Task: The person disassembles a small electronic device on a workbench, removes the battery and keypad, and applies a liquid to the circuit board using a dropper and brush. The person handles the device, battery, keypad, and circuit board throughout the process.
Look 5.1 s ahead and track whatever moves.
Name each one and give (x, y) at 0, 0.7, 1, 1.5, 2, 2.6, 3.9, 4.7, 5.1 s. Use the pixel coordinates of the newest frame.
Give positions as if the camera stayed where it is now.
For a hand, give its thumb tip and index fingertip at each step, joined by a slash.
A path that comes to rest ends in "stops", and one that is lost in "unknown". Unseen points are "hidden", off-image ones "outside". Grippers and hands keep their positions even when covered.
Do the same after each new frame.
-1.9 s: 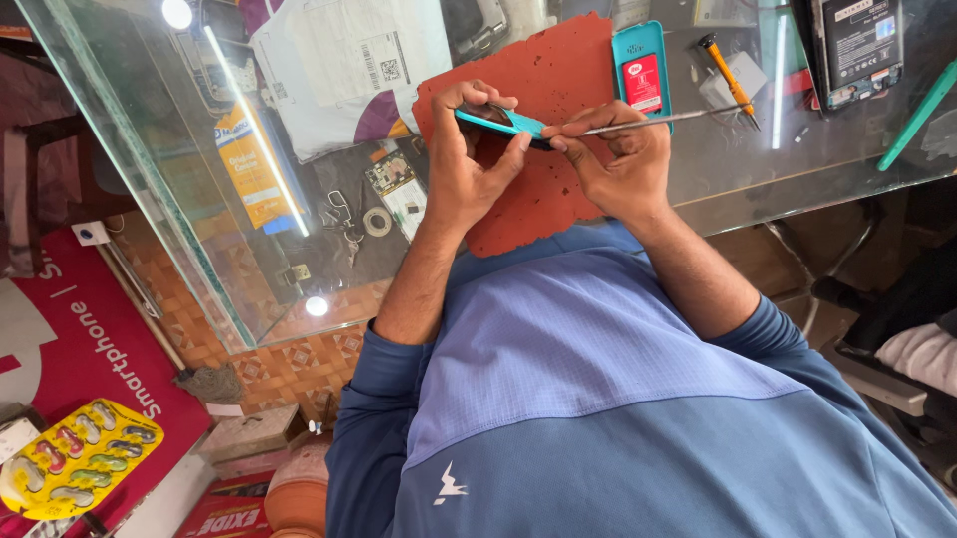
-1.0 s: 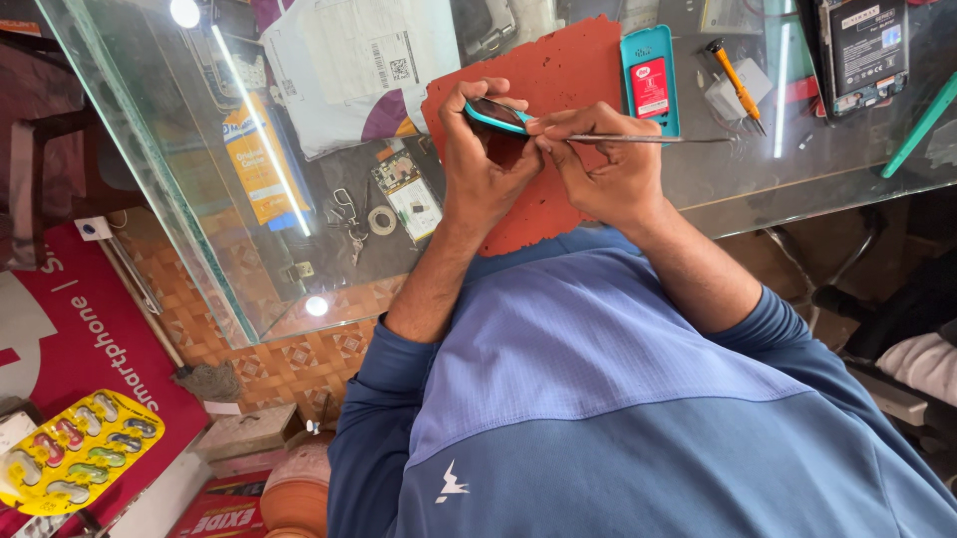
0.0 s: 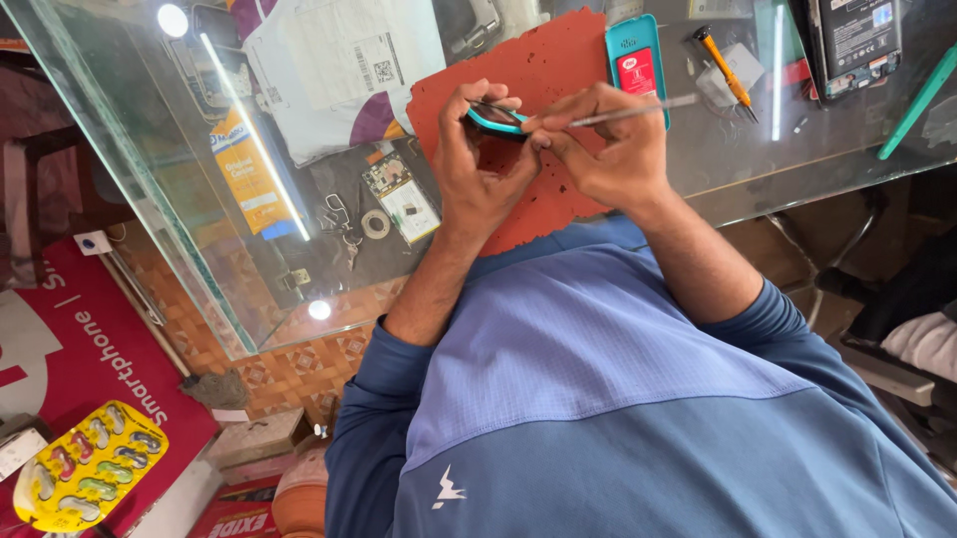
metal pry tool: (616, 114) (574, 173) (598, 131) (725, 143) (588, 141) hidden (738, 49) (694, 102) (577, 143)
teal phone front cover with keypad: (499, 120) (489, 114) (499, 123) (518, 131) (546, 105) (623, 63) (698, 74) stops
black phone inner frame: (499, 130) (485, 125) (491, 135) (510, 145) (511, 145) (450, 144) (476, 144) (481, 168) (507, 188)
phone circuit board with screen: hidden hidden hidden hidden (526, 128) (451, 149) (478, 148) (482, 172) (513, 197)
left hand: (537, 140)/(484, 84) (538, 140)/(473, 82) (542, 144)/(475, 86) (537, 149)/(494, 88) (534, 158)/(494, 107) (411, 140)/(404, 84) (512, 190)/(409, 91) (508, 229)/(428, 105) (550, 261)/(464, 151)
right hand: (539, 130)/(553, 120) (533, 145)/(529, 151) (524, 137)/(528, 133) (583, 137)/(595, 127) (580, 90)/(578, 82) (700, 18)/(695, 64) (756, 58)/(762, 26) (679, 114)/(690, 85) (569, 169)/(561, 159)

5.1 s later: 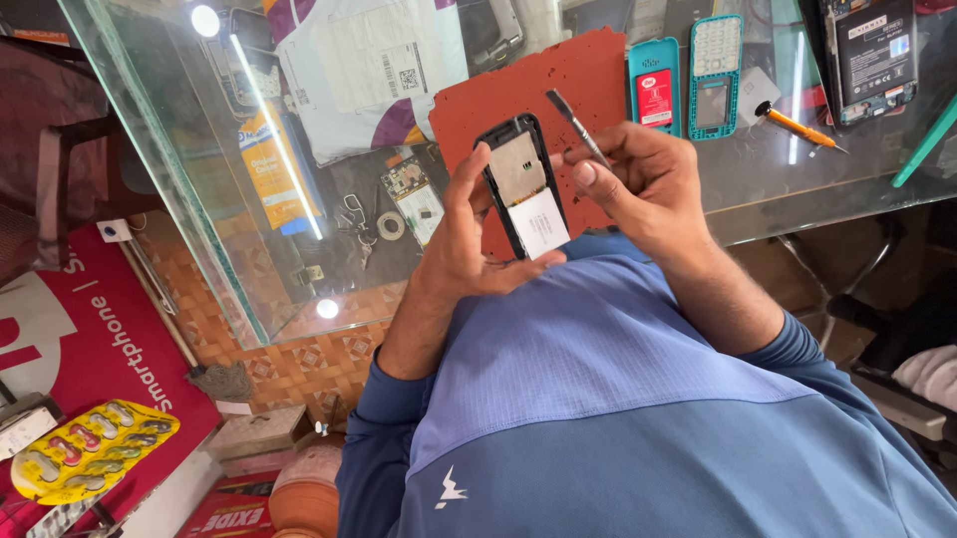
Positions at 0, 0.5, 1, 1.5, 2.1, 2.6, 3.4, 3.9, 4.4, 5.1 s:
metal pry tool: (591, 145) (585, 135) (554, 154) (631, 176) (637, 239) (642, 145) (649, 229) (653, 137) (681, 159) (685, 147)
black phone inner frame: (520, 185) (534, 204) (527, 204) (490, 172) (487, 168) (497, 173) (515, 184) (539, 211) (529, 200) (531, 196)
phone circuit board with screen: (526, 194) (541, 215) (528, 210) (491, 177) (489, 173) (497, 179) (515, 195) (528, 218) (523, 223) (521, 211)
left hand: (559, 259)/(483, 146) (571, 284)/(476, 153) (518, 197)/(516, 155) (511, 169)/(467, 127) (515, 158)/(459, 129) (527, 169)/(477, 127) (558, 194)/(510, 157) (565, 215)/(542, 159) (557, 232)/(534, 146) (555, 218)/(532, 138)
right hand: (581, 169)/(574, 160) (586, 176)/(574, 167) (560, 185)/(563, 185) (595, 181)/(610, 171) (557, 202)/(593, 205) (587, 154)/(605, 159) (577, 191)/(616, 189) (611, 147)/(635, 142) (623, 189)/(637, 169) (621, 161)/(647, 155)

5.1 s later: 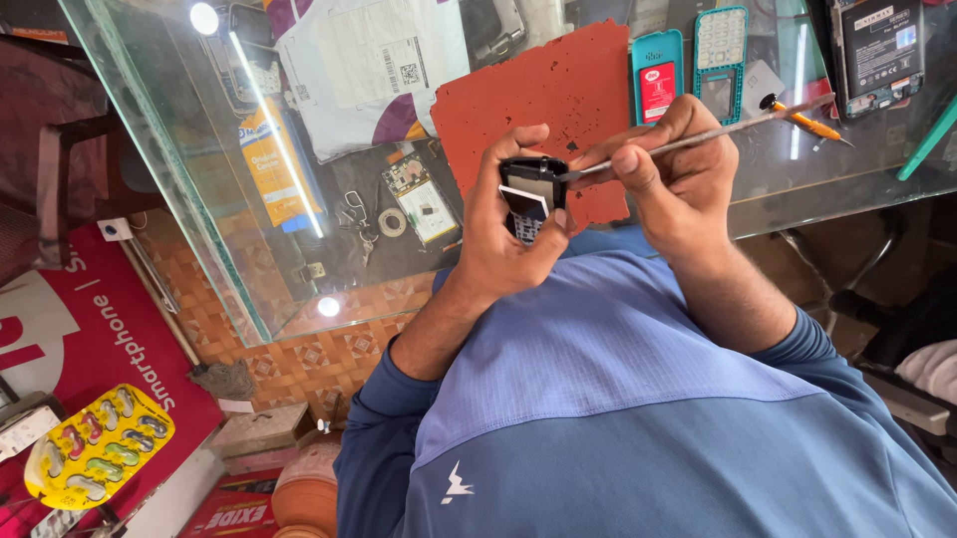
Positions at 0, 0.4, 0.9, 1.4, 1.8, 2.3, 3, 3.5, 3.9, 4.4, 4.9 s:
metal pry tool: (692, 140) (750, 112) (655, 150) (658, 161) (637, 198) (636, 141) (638, 279) (662, 315) (665, 223) (684, 246) (686, 213)
black phone inner frame: (535, 191) (529, 202) (505, 163) (518, 182) (519, 184) (519, 189) (500, 217) (503, 239) (525, 171) (500, 164) (494, 166)
phone circuit board with screen: (525, 206) (525, 206) (505, 166) (517, 176) (514, 178) (500, 202) (461, 220) (454, 240) (506, 194) (488, 175) (481, 180)
left hand: (559, 213)/(536, 133) (541, 230)/(532, 144) (501, 140)/(491, 107) (551, 167)/(503, 119) (547, 169)/(501, 123) (524, 172)/(504, 118) (496, 232)/(455, 177) (488, 264)/(444, 199) (513, 155)/(481, 102) (505, 150)/(459, 92) (501, 154)/(443, 105)
right hand: (627, 155)/(653, 149) (678, 104)/(700, 112) (595, 140)/(619, 139) (593, 147)/(613, 146) (578, 165)/(607, 169) (603, 140)/(625, 138) (567, 283)/(599, 250) (579, 317)/(608, 282) (595, 213)/(625, 194) (594, 225)/(632, 209) (598, 192)/(635, 193)

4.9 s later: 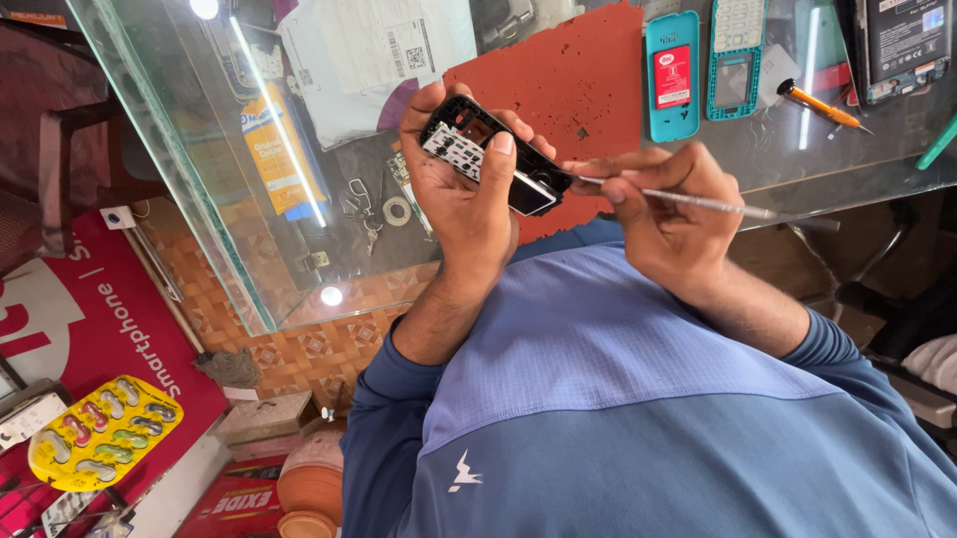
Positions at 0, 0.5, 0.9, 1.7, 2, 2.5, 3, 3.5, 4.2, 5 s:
metal pry tool: (700, 203) (691, 210) (722, 181) (594, 143) (621, 102) (622, 66) (682, 155) (680, 205) (584, 184) (571, 138)
black phone inner frame: (501, 152) (498, 154) (501, 153) (516, 130) (537, 111) (558, 179) (543, 174) (559, 172) (550, 152) (543, 166)
phone circuit board with screen: (487, 167) (486, 177) (482, 174) (501, 147) (521, 123) (555, 193) (534, 180) (536, 181) (553, 167) (548, 179)
left hand: (509, 140)/(449, 88) (500, 153)/(445, 105) (485, 165)/(452, 91) (494, 111)/(457, 75) (518, 131)/(452, 76) (584, 215)/(570, 157) (578, 187)/(546, 115) (579, 191)/(554, 126) (586, 212)/(547, 113) (493, 145)/(543, 147)
right hand: (608, 181)/(646, 182) (614, 208)/(647, 198) (656, 188)/(655, 172) (574, 165)/(606, 180) (600, 142)/(620, 152) (606, 100)/(612, 124) (625, 163)/(636, 148) (594, 168)/(621, 165) (576, 190)/(586, 134) (565, 155)/(557, 109)

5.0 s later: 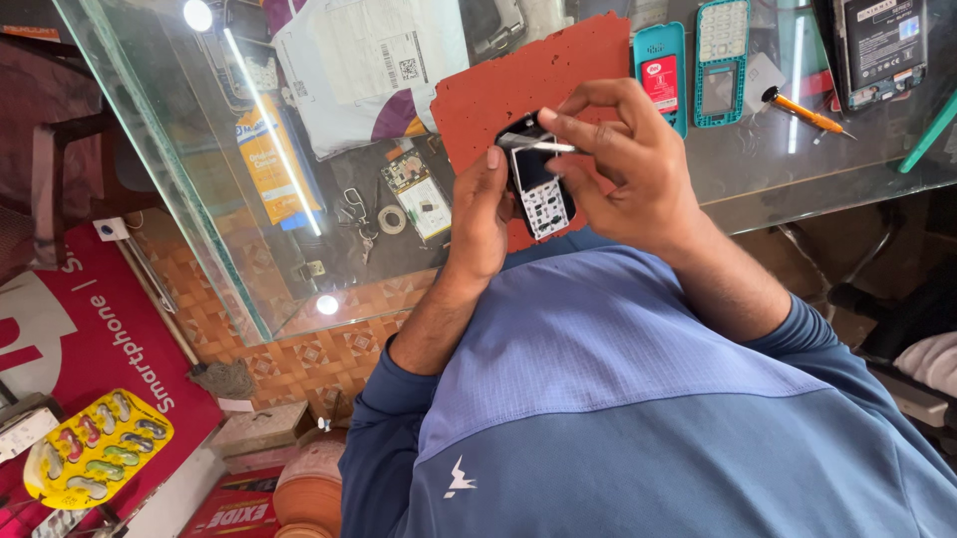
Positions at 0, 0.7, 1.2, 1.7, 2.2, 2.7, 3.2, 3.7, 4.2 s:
metal pry tool: (561, 146) (543, 215) (563, 168) (581, 151) (549, 147) (608, 81) (664, 65) outside (876, 80)
black phone inner frame: (535, 173) (512, 154) (537, 167) (534, 161) (550, 171) (516, 150) (442, 135) (607, 122) (704, 91)
phone circuit board with screen: (540, 187) (518, 166) (542, 186) (548, 201) (552, 206) (567, 169) (597, 152) (840, 117) (774, 139)
left hand: (486, 154)/(535, 156) (494, 157)/(517, 143) (548, 185)/(551, 164) (537, 175)/(542, 151) (535, 183)/(548, 174) (482, 144)/(525, 150) (425, 116)/(446, 124) (592, 106)/(580, 106) (661, 89)/(634, 73)
right hand: (556, 163)/(546, 118) (577, 198)/(566, 187) (551, 177)/(560, 126) (569, 163)/(579, 150) (562, 160)/(582, 156) (593, 123)/(595, 128) (644, 89)/(631, 97) (953, 72)/(916, 77) (861, 87)/(842, 101)

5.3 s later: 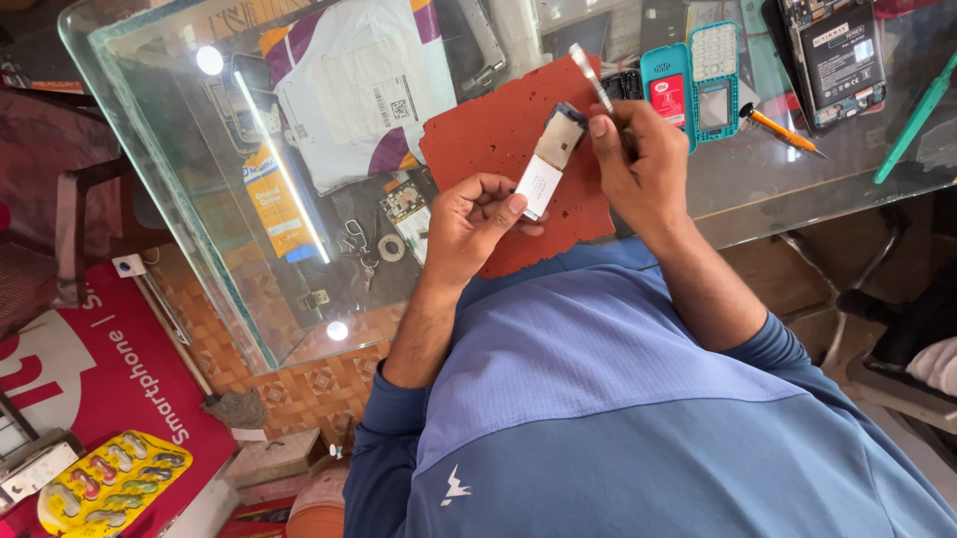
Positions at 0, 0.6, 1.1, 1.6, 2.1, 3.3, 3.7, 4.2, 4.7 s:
metal pry tool: (601, 93) (560, 153) (526, 212) (537, 210) (543, 207) (542, 213) (552, 221) (697, 159) (660, 197)
phone circuit board with screen: (547, 161) (528, 163) (531, 156) (514, 155) (515, 154) (529, 160) (538, 168) (524, 177) (519, 174)
left hand: (519, 198)/(523, 192) (507, 203)/(510, 196) (485, 200)/(508, 199) (520, 211)/(524, 200) (520, 208)/(525, 197) (522, 204)/(527, 197) (528, 216)/(531, 212) (521, 201)/(514, 164) (530, 196)/(534, 171)
right hand: (591, 120)/(600, 121) (563, 169)/(569, 139) (536, 229)/(533, 198) (540, 226)/(544, 201) (543, 219)/(536, 196) (543, 219)/(538, 201) (553, 232)/(553, 214) (689, 155)/(697, 145) (581, 193)/(600, 183)

